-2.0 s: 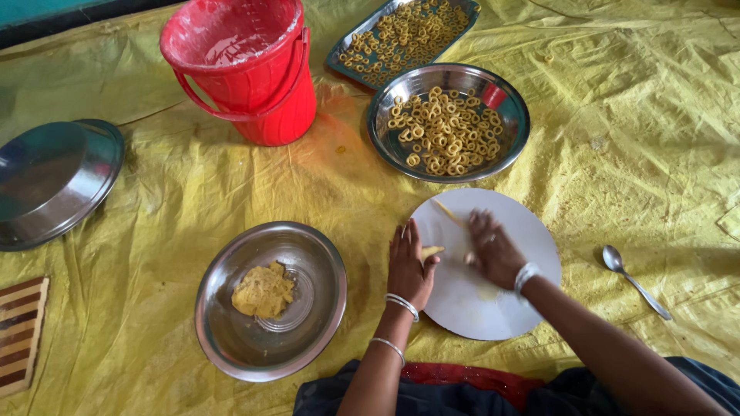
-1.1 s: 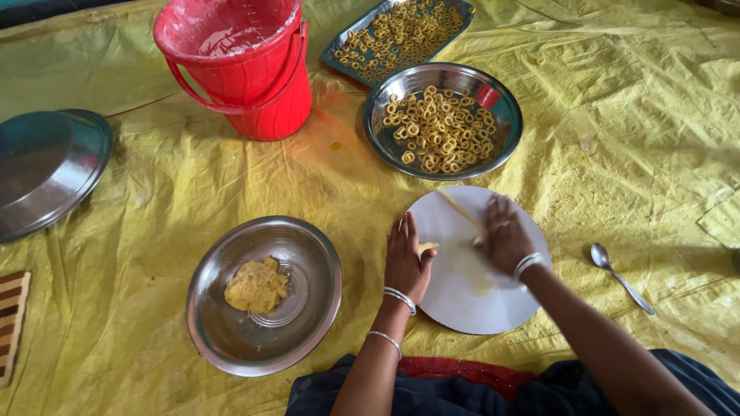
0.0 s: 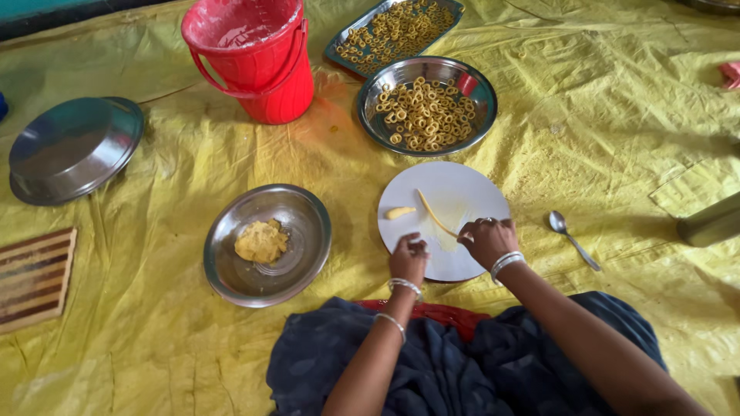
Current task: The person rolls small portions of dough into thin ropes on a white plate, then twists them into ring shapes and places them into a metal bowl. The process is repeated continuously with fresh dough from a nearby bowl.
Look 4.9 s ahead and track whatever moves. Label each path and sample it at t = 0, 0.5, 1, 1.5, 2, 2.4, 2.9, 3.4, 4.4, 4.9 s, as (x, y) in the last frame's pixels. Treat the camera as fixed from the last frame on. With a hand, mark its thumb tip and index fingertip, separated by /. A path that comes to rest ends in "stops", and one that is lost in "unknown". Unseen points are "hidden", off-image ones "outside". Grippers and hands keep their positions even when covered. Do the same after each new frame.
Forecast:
thin dough rope: (437, 217) (444, 224) (449, 212) (451, 214) (447, 217) (448, 217) (444, 219) (447, 219) (451, 222) (451, 224)
small dough ring: hidden hidden hidden hidden hidden (457, 239) (461, 243) (459, 251) (441, 259) hidden
left hand: (422, 242)/(419, 239) (445, 227)/(447, 232) (453, 220)/(451, 213) (451, 227)/(454, 219) (453, 230)/(435, 217) (452, 229)/(436, 215) (453, 241)/(443, 216) (458, 245)/(441, 218) (439, 251)/(442, 249) (437, 209)/(439, 213)
right hand: (460, 239)/(462, 239) (477, 239)/(479, 232) (469, 232)/(473, 227) (469, 233)/(470, 230) (468, 235)/(467, 233) (467, 237)/(465, 233) (465, 236)/(464, 230) (468, 238)/(460, 238) (473, 233)/(469, 227) (467, 234)/(466, 227)

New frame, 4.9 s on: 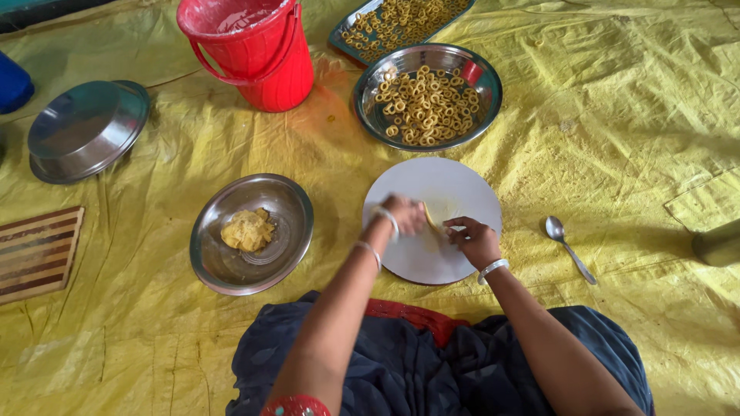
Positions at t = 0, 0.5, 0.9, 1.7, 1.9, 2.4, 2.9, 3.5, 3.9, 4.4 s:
thin dough rope: (432, 222) (429, 222) (431, 215) (438, 221) hidden hidden hidden (449, 233) hidden hidden
small dough ring: hidden hidden hidden (437, 235) (436, 243) (434, 247) (428, 221) hidden hidden hidden
left hand: (422, 206)/(423, 210) (428, 219)/(430, 221) (428, 221)/(432, 221) (433, 228)/(428, 218) (434, 235)/(427, 220) (432, 242)/(432, 218) (423, 213)/(428, 212) (368, 218)/(373, 210) (379, 216)/(386, 211) (377, 214)/(384, 208)
right hand: (448, 233)/(448, 226) (445, 226)/(445, 222) (441, 230)/(444, 224) (442, 231)/(446, 224) (444, 231)/(438, 225) (460, 221)/(457, 214) (460, 231)/(452, 223) (465, 222)/(461, 211) (431, 262)/(453, 223) (413, 274)/(440, 234)

